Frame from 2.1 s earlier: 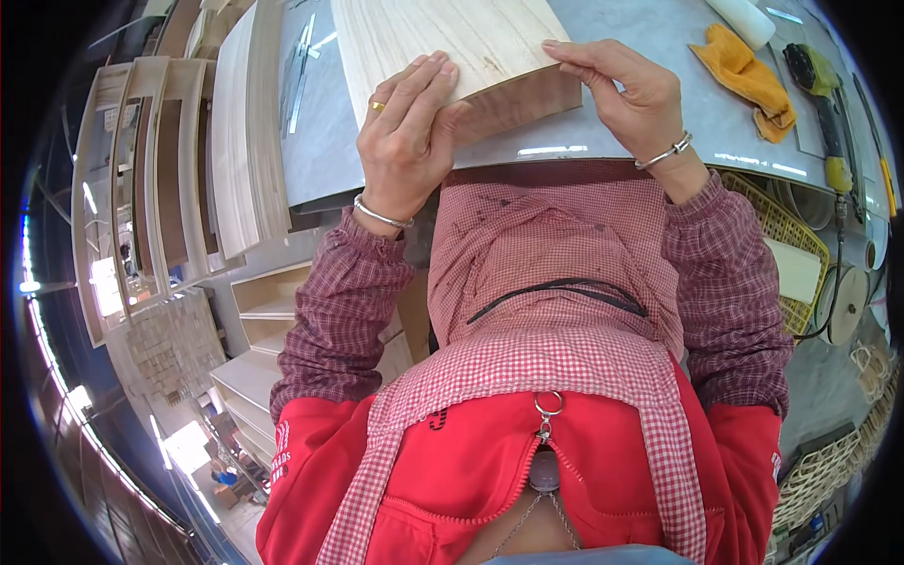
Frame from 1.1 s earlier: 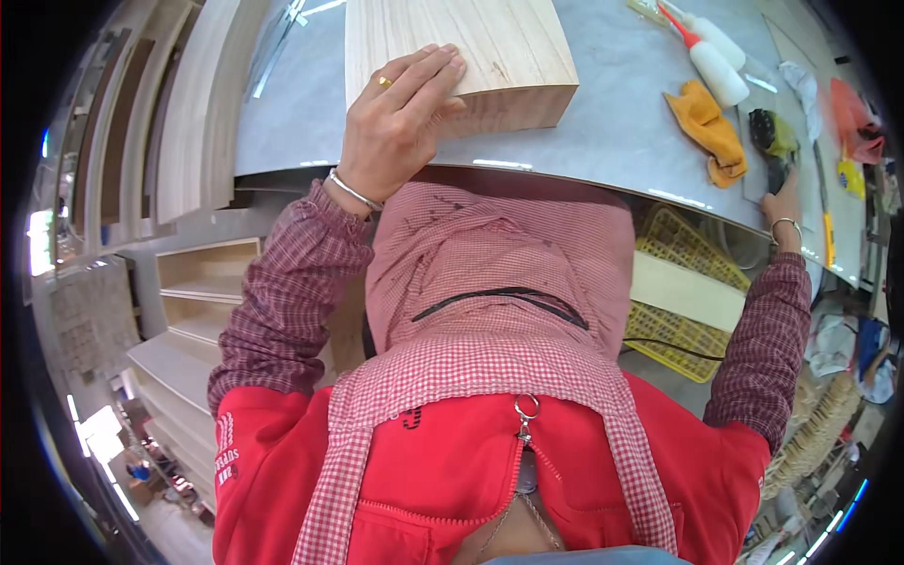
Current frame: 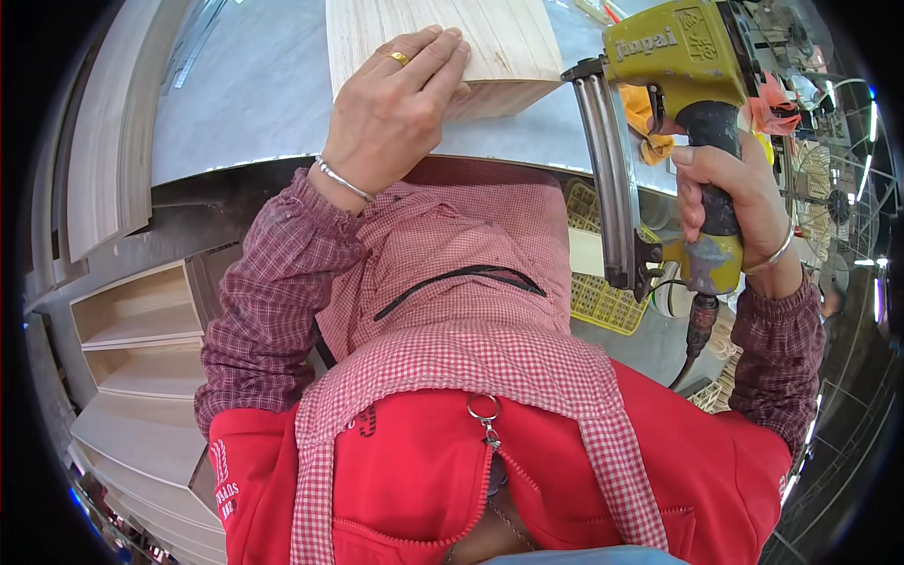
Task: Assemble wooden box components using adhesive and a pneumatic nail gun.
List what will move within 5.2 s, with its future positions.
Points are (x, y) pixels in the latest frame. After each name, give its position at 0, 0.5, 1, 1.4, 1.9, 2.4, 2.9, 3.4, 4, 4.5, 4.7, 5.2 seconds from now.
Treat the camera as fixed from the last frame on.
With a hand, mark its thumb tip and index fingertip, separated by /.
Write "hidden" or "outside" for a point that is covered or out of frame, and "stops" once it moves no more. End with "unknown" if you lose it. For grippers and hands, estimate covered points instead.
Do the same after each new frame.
long open wooden box: (441, 31) (441, 29) (441, 27) (452, 14) (442, 13) (459, 6) outside outside outside outside outside (446, 17)
yellow pneumatic nail gun: (681, 127) (676, 119) (670, 111) (657, 102) (649, 87) (660, 85) (659, 78) (649, 85) (591, 48) (589, 50) (596, 64) (743, 158)

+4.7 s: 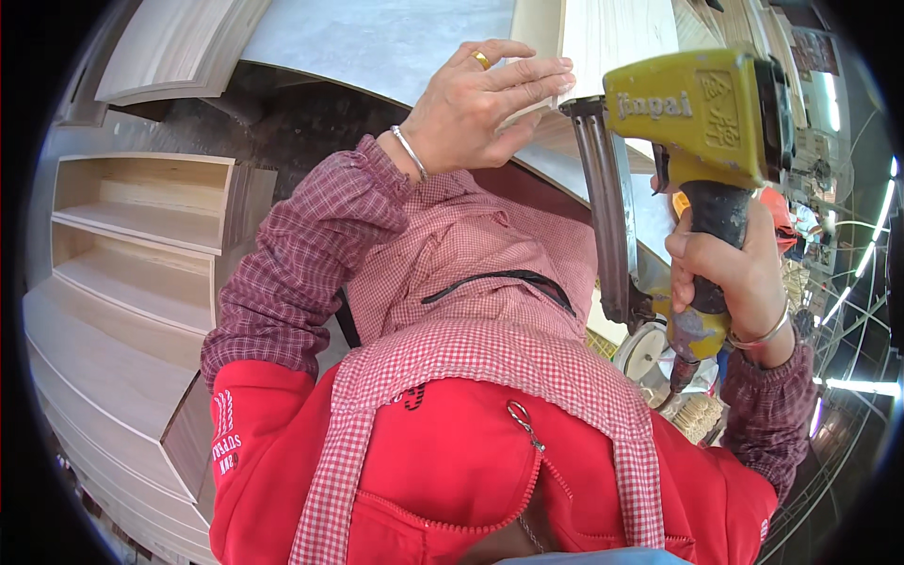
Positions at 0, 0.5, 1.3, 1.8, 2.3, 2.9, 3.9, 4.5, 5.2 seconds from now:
long open wooden box: (607, 35) (562, 61) outside outside outside (531, 107) (607, 80) (628, 135) (629, 132)
yellow pneumatic nail gun: (689, 184) (730, 259) (701, 240) (698, 258) stops
left hand: (530, 105)/(574, 84) (426, 139)/(426, 108) (251, 93)/(243, 87) (247, 82)/(240, 85) (256, 86)/(247, 79) (253, 48)/(244, 30) (468, 142)/(488, 103) (527, 180)/(545, 117) (532, 158)/(540, 112)
right hand: (681, 246)/(677, 224) (711, 265)/(714, 260) (687, 247)/(703, 250) (656, 102)/(680, 85) (654, 71)/(665, 61) (623, 318)/(643, 293) (511, 228)/(507, 206) (627, 229)/(630, 219) (649, 210)/(652, 202)

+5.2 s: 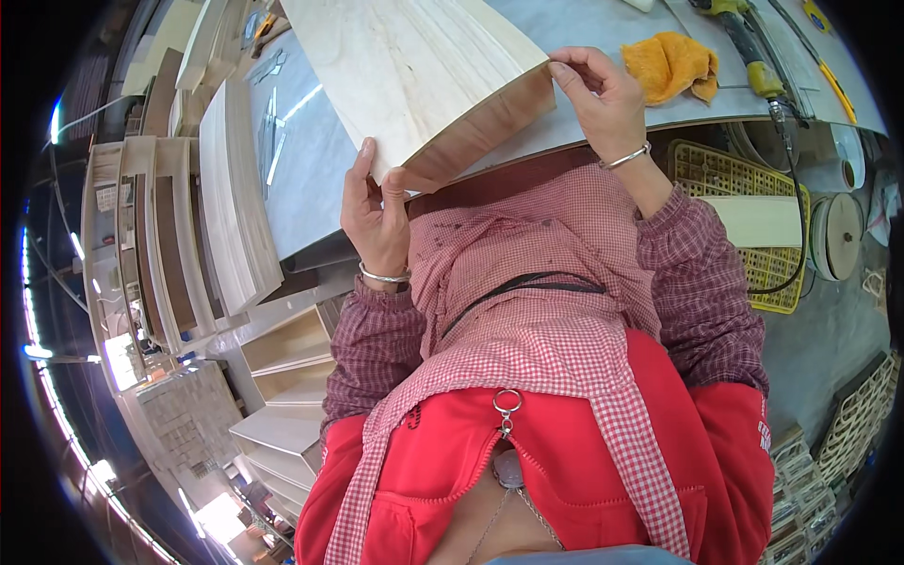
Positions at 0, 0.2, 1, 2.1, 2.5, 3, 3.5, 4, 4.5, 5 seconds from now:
long open wooden box: (417, 71) (415, 67) (410, 79) (414, 92) (415, 95) (415, 87) (413, 73) (419, 54) (424, 59) (424, 63)
left hand: (398, 171)/(371, 144) (396, 173)/(370, 146) (382, 182)/(359, 158) (389, 180)/(362, 157) (396, 174)/(375, 146) (440, 139)/(439, 113) (435, 142)/(438, 115) (427, 149)/(428, 121) (422, 154)/(420, 127) (429, 150)/(424, 123)
right hand: (555, 69)/(553, 58) (554, 71)/(553, 61) (539, 89)/(537, 78) (530, 80)/(520, 69) (532, 81)/(522, 70) (532, 84)/(519, 71) (543, 95)/(533, 70) (524, 98)/(521, 78) (523, 100)/(523, 85) (523, 100)/(527, 85)

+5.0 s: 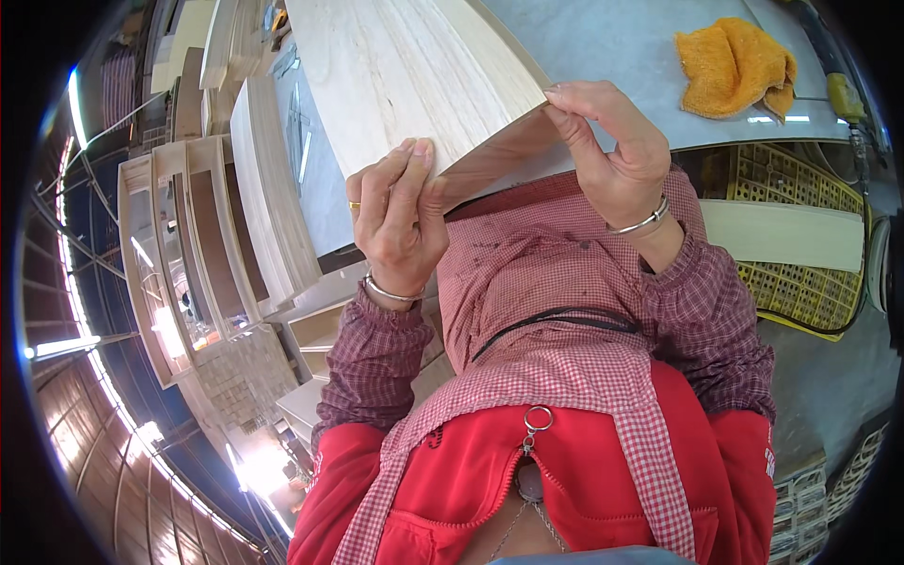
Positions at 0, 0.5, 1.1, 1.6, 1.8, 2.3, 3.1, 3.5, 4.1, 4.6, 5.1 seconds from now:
long open wooden box: (421, 78) (422, 81) (415, 92) (422, 89) (417, 96) (423, 109) (415, 99) stops
yellow pneumatic nail gun: (831, 59) (831, 59) (831, 59) (831, 59) (831, 59) hidden (513, 255) (456, 264) (449, 264) (333, 286) (357, 272)
left hand: (442, 175)/(431, 148) (443, 177)/(429, 149) (445, 173)/(434, 145) (445, 168)/(437, 143) (440, 168)/(433, 143) (448, 163)/(443, 136) (459, 146)/(448, 119) (466, 146)/(454, 119) (469, 144)/(458, 116) (473, 132)/(460, 107) (468, 139)/(455, 118)
right hand: (550, 114)/(551, 99) (552, 116)/(551, 100) (542, 110)/(520, 94) (598, 121)/(585, 86) (760, 96)/(761, 60) unknown

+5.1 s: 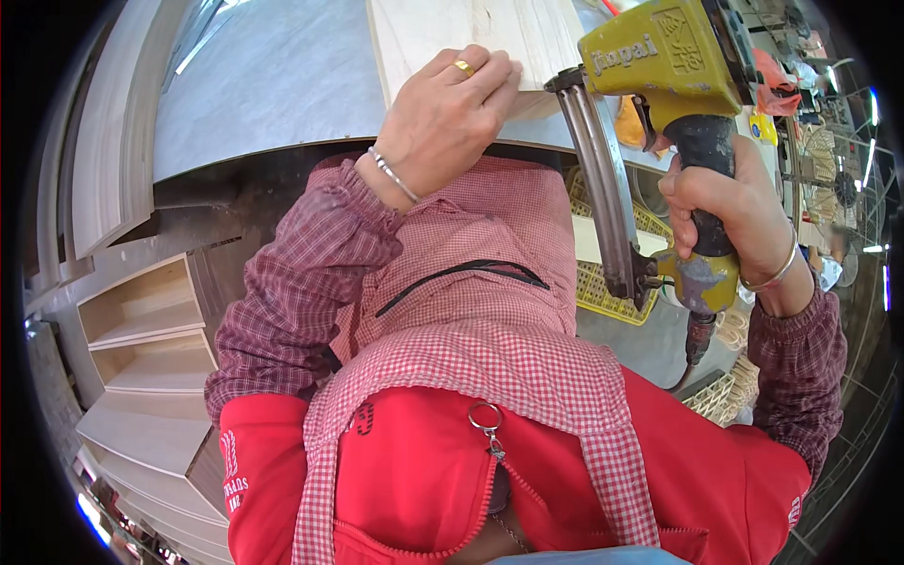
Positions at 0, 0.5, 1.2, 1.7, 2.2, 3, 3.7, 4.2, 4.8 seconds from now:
long open wooden box: (477, 31) (483, 30) (484, 34) (480, 23) (491, 4) (478, 18) outside outside outside
yellow pneumatic nail gun: (675, 134) (664, 125) (650, 132) (636, 124) (613, 124) (691, 125) (728, 140) (715, 140) (717, 164)
left hand: (490, 88)/(506, 67) (479, 85)/(489, 63) (472, 93)/(479, 65) (442, 94)/(467, 57) (422, 88)/(485, 50) (407, 113)/(442, 62) (292, 188)/(295, 171) (206, 225)/(205, 195) (292, 213)/(197, 220)
right hand: (674, 180)/(676, 182) (673, 184)/(650, 160) (668, 197)/(650, 172) (663, 193)/(652, 170) (650, 201)/(640, 176) (694, 183)/(692, 170) (708, 166)/(726, 159) (697, 130)/(723, 120) outside

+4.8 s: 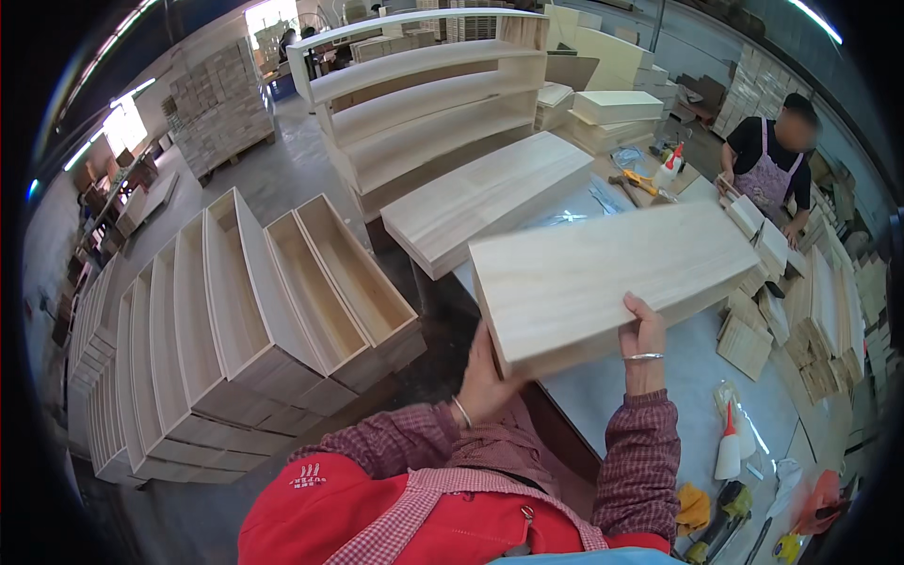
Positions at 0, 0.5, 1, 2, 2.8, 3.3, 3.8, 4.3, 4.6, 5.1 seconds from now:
long open wooden box: (610, 282) (486, 26) outside (365, 35) stops
small wooden end panel: (744, 347) (744, 347) (744, 347) (744, 347) (744, 347) (735, 353) (696, 342) (633, 388) (633, 396) (636, 408)
long flat wooden board: (487, 191) (487, 191) (487, 191) (487, 191) (487, 191) (487, 191) (487, 191) (480, 198) (481, 201) (494, 220)
left hand: (527, 370)/(493, 318) (401, 98)/(349, 57) (288, 39)/(268, 21) (254, 88)/(255, 70) (704, 353)/(700, 339) (693, 353)/(693, 350) (628, 322)/(644, 317) (409, 215)/(392, 204) (411, 224)/(388, 211) (419, 253)/(410, 259)
right hand: (631, 298)/(625, 292) outside outside (667, 250)/(662, 259) (745, 388)/(754, 386) (737, 388)/(740, 387) (708, 408)/(712, 388) (659, 440)/(660, 433) (653, 450)/(653, 445) (644, 461)/(646, 454)

